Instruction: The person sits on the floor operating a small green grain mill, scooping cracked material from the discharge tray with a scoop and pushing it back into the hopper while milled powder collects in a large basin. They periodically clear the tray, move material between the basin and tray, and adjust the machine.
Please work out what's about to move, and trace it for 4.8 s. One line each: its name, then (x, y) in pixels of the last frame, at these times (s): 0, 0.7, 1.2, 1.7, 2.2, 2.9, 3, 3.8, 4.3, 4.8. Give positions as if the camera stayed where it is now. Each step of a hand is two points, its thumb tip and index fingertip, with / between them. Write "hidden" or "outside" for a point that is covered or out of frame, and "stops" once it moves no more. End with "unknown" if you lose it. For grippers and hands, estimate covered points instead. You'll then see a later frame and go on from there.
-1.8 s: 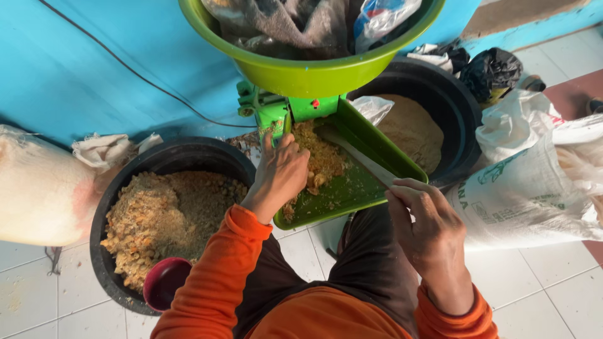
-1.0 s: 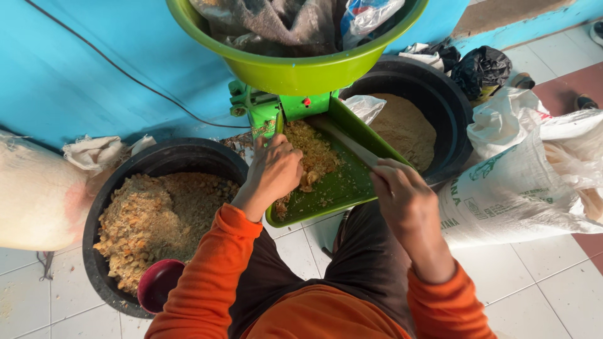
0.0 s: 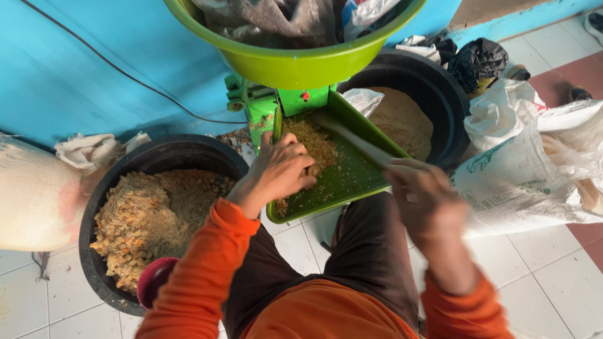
wooden spatula: (366, 148) (373, 206) (351, 154) (359, 149) (338, 162) (373, 155) (375, 155) (357, 145) (387, 159) (354, 145)
left hand: (313, 180)/(308, 164) (282, 193)/(283, 188) (282, 136)/(284, 148) (295, 149)/(287, 150) (292, 148)/(284, 155) (291, 172)/(293, 173) (297, 165)/(297, 158) (300, 155)/(301, 143) (310, 145)/(317, 123) (296, 142)/(293, 150)
right hand: (392, 177)/(399, 172) (424, 244)/(433, 231) (368, 187)/(372, 181) (381, 175)/(388, 171) (351, 191)/(355, 184) (409, 189)/(416, 180) (410, 186)/(419, 178) (377, 170)/(378, 165) (446, 203)/(456, 196) (371, 173)/(374, 166)

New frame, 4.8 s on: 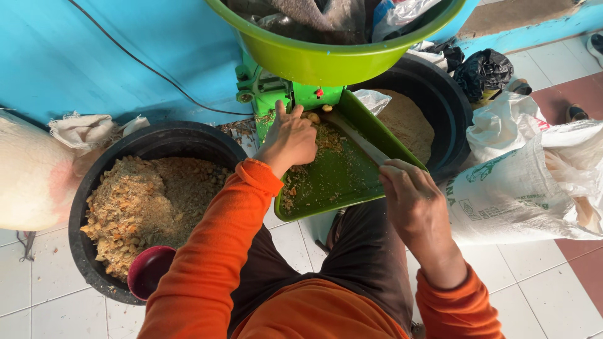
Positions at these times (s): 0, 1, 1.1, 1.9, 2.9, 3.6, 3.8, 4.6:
wooden spatula: (367, 147) (376, 218) (351, 200) (336, 163) (364, 143) (376, 145) (398, 159) (377, 144)
left hand: (304, 139)/(299, 147) (287, 166)/(296, 145) (290, 168)/(297, 145) (299, 173)/(303, 163) (298, 151)/(299, 154) stops
right hand: (382, 177)/(387, 170) (420, 264)/(424, 241) (390, 256)/(390, 232) (348, 195)/(349, 186) (383, 172)/(385, 166) (398, 172)/(400, 165) (434, 193)/(436, 183) (396, 164)/(399, 156)

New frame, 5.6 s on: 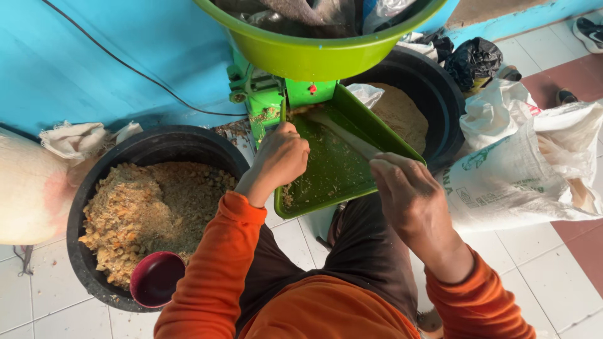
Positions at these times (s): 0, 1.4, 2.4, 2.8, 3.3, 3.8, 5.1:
wooden spatula: (358, 144) (370, 140) (371, 147) (363, 142) (373, 139) (382, 145) (332, 144)
left hand: (303, 151)/(304, 155) (300, 151)/(304, 151) (304, 151)/(307, 150) (303, 151)/(306, 150) (306, 150)/(310, 150) (295, 199)/(287, 181) (310, 183)/(309, 176)
right hand: (375, 171)/(378, 160) (398, 163)/(403, 158) (396, 174)/(402, 168) (391, 168)/(398, 163) (404, 166)/(409, 161) (416, 172)/(424, 166) (348, 174)/(350, 168)

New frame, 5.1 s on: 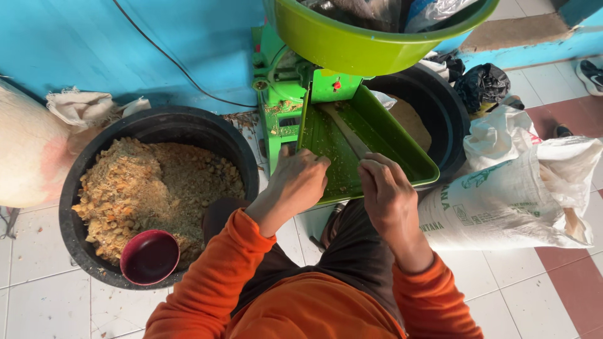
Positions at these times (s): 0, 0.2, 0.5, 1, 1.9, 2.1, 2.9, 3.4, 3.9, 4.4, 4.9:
wooden spatula: (353, 139) (378, 146) (372, 134) (385, 138) (449, 152) (486, 145) (447, 156) (360, 73) (313, 60) (338, 60) (383, 74)
left hand: (321, 177)/(321, 171) (323, 177)/(321, 170) (325, 174)/(323, 168) (325, 174)/(324, 167) (342, 182)/(355, 179) (384, 194)/(410, 183) (354, 146)/(359, 113) (353, 100)/(350, 99) (301, 80)/(301, 73) (326, 102)/(323, 96) (346, 120)/(343, 112)
right hand: (365, 171)/(368, 165) (411, 172)/(416, 173) (393, 161)/(397, 157) (413, 166)/(419, 162) (541, 195)/(537, 199) outside/(587, 212) (561, 201)/(550, 193) (383, 158)/(373, 170) (326, 157)/(302, 148) (345, 121)/(337, 106) (375, 138)/(380, 100)

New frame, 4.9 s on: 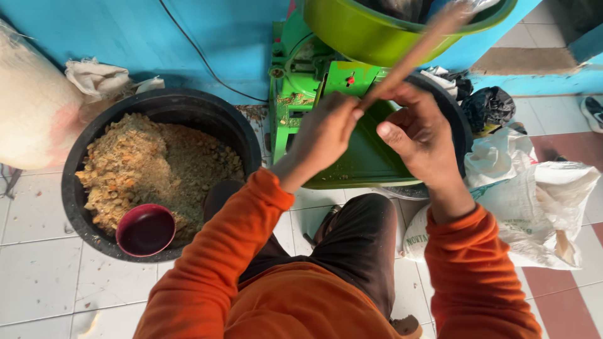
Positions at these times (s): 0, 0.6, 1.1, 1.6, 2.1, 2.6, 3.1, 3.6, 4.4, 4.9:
wooden spatula: (396, 75) (444, 99) (363, 86) (343, 83) (343, 83) (343, 83) hidden hidden hidden hidden
small red and black bowl: (146, 231) (146, 231) (146, 231) (146, 231) (150, 231) (204, 194) (171, 128) (201, 165) (192, 172) (212, 152)
left hand: (357, 110)/(354, 102) (337, 131)/(336, 113) (319, 116)/(310, 107) (240, 158)/(216, 138) (170, 232)/(169, 236) (206, 208)/(211, 210) (201, 183)/(206, 191) (199, 182)/(210, 184) (208, 178)/(217, 182) (241, 193)/(238, 194)
right hand: (383, 128)/(391, 93) (468, 101)/(480, 95) (407, 88)/(410, 73) (401, 161)/(405, 148) (294, 213)/(292, 205) (206, 188)/(214, 170) (180, 142)/(170, 115) (213, 177)/(197, 155) (204, 179)/(186, 161) (227, 156)/(208, 148)

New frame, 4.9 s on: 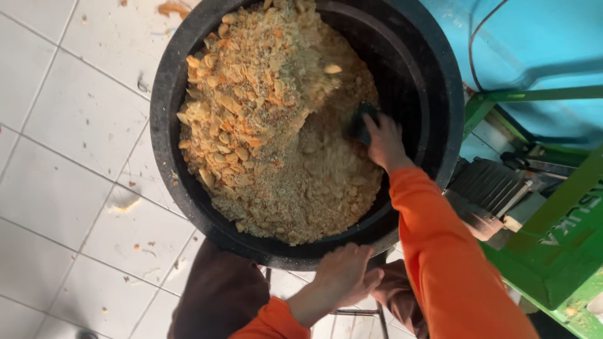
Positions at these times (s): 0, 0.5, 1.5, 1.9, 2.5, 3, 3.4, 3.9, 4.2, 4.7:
small red and black bowl: (365, 125) (360, 186) (345, 140) (353, 114) (354, 172) (352, 183) (352, 184) (354, 212) (353, 232) (355, 273)
left hand: (381, 275)/(369, 249) (377, 262)/(368, 234) (375, 262)/(364, 233) (375, 267)/(365, 239) (379, 270)/(371, 241) (359, 254)/(355, 237) (364, 205)/(341, 164) (390, 229)/(368, 167) (365, 210)/(357, 145) (405, 240)/(414, 180)
right hand: (376, 141)/(362, 109) (363, 170)/(386, 157) (347, 159)/(352, 118) (362, 125)/(346, 97) (346, 163)/(345, 150) (356, 160)/(352, 150) (397, 164)/(366, 149) (403, 181)/(373, 161) (410, 192)/(375, 170) (418, 211)/(377, 187)

